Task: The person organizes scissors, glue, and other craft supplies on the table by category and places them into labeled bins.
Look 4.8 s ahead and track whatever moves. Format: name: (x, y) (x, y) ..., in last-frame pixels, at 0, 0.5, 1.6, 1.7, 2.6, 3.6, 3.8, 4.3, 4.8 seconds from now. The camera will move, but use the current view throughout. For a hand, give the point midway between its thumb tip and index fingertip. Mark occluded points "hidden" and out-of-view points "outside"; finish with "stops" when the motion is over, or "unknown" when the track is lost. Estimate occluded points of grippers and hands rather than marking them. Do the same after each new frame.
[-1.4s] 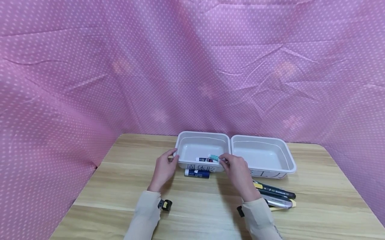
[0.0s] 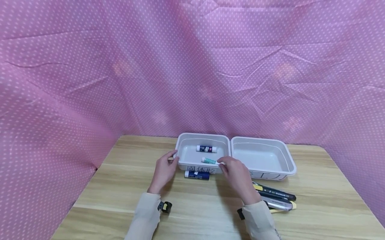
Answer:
large dark blue glue stick: (197, 175) (197, 175) (197, 175) (197, 175) (197, 175) (197, 179) (197, 181) (195, 185) (196, 188)
right hand: (216, 163) (213, 162) (203, 170) (202, 172) (201, 175) (199, 181) (200, 183) (199, 187) (199, 187)

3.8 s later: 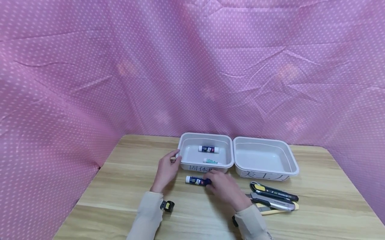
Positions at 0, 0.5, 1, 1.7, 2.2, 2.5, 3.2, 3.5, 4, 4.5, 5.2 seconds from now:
large dark blue glue stick: (199, 181) (198, 185) (198, 187) (200, 181) (202, 178) (203, 176) (209, 166) (213, 162) (218, 158) stops
right hand: (202, 182) (201, 187) (201, 187) (203, 181) (205, 179) (206, 177) (212, 168) (217, 165) (222, 162) stops

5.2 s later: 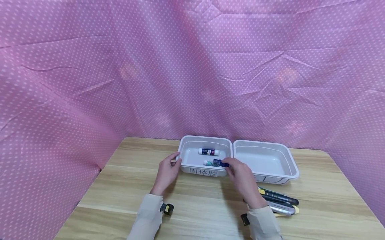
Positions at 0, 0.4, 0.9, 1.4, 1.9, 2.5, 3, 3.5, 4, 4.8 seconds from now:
right hand: (221, 164) (219, 165) (218, 167) (220, 167) (236, 178) (254, 199) (258, 210) (263, 212) (266, 210) (268, 210)

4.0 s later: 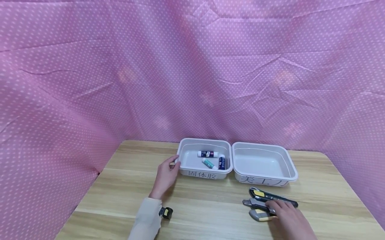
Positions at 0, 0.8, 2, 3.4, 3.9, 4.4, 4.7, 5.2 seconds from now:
silver and black utility knife: (267, 207) (269, 206) (265, 198) (260, 172) (257, 163) stops
right hand: (265, 212) (267, 212) (268, 204) (264, 176) (261, 167) stops

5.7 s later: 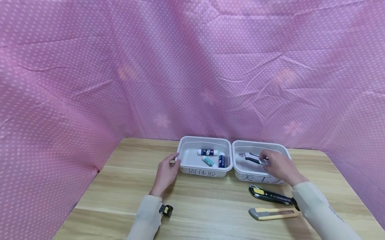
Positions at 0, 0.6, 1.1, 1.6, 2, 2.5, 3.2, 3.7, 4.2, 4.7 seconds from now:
right hand: (258, 163) (257, 166) (258, 168) (257, 166) (257, 161) (258, 157) (264, 171) (268, 189) (265, 201) (264, 206)

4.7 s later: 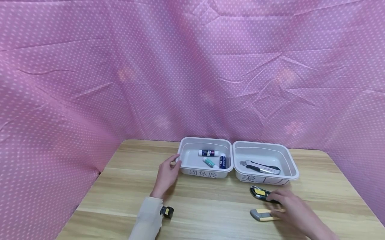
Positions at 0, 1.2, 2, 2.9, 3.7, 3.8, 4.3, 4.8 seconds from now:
yellow utility knife with gray tip: (275, 215) (275, 215) (275, 208) (274, 185) (271, 170) (270, 169) (267, 165) (264, 164)
right hand: (265, 206) (267, 219) (268, 211) (271, 187) (268, 173) (267, 172) (263, 167) (260, 166)

